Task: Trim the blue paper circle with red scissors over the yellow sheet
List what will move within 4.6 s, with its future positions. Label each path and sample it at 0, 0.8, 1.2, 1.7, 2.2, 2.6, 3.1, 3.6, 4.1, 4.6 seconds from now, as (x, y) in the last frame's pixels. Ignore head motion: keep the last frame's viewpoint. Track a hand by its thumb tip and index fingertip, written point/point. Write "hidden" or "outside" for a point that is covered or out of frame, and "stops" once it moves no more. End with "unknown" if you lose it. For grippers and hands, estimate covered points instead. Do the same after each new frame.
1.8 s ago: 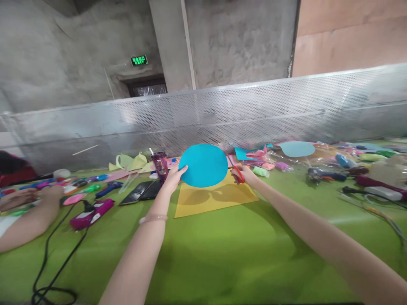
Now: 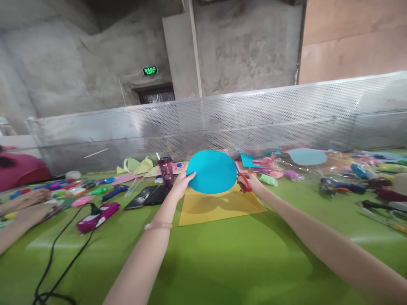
blue paper circle: (212, 172) (211, 171) (212, 171) (211, 172) (211, 172) (206, 172) (202, 167) (211, 178) (220, 204) (215, 180)
red-handled scissors: (242, 179) (242, 178) (242, 178) (242, 178) (243, 178) (249, 189) (247, 185) (247, 173) (239, 177) (245, 169)
left hand: (197, 172)/(197, 170) (197, 171)/(197, 168) (197, 171)/(197, 169) (196, 171)/(197, 169) (196, 171)/(196, 169) (191, 170)/(190, 168) (188, 168)/(188, 167) (195, 170)/(195, 170) (208, 183)/(210, 181) (200, 173)/(201, 171)
right hand: (236, 179)/(239, 183) (236, 178)/(239, 182) (237, 179)/(239, 182) (236, 177)/(239, 182) (237, 176)/(240, 180) (244, 191)/(253, 193) (248, 187)/(248, 186) (245, 172)/(250, 178) (232, 179)/(232, 177) (239, 171)/(241, 173)

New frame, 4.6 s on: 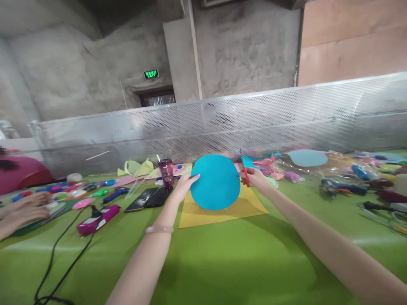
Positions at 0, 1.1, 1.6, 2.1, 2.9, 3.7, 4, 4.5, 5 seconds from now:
red-handled scissors: (245, 171) (246, 179) stops
right hand: (239, 173)/(241, 175) (242, 182)/(245, 184) (242, 182)/(245, 184) (242, 182)/(245, 184) (241, 181)/(242, 184) (240, 182)/(243, 184) (241, 182)/(244, 186) (240, 180)/(243, 184) (242, 184)/(243, 185)

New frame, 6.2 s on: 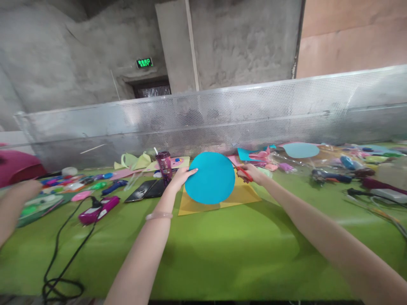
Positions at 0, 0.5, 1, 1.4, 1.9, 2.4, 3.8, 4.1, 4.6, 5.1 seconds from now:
blue paper circle: (210, 178) (210, 179) (207, 179) (207, 180) (209, 183) (214, 200) (206, 176) stops
left hand: (199, 169)/(199, 168) (199, 169)/(199, 169) (197, 171)/(198, 170) (197, 171)/(198, 171) (199, 172)/(199, 172) (206, 179)/(208, 177) (193, 163)/(194, 165) stops
right hand: (236, 173)/(238, 176) (236, 172)/(241, 176) (237, 175)/(239, 178) (239, 178)/(241, 179) (240, 178)/(243, 179) (227, 174)/(234, 178) (235, 176)/(235, 177) stops

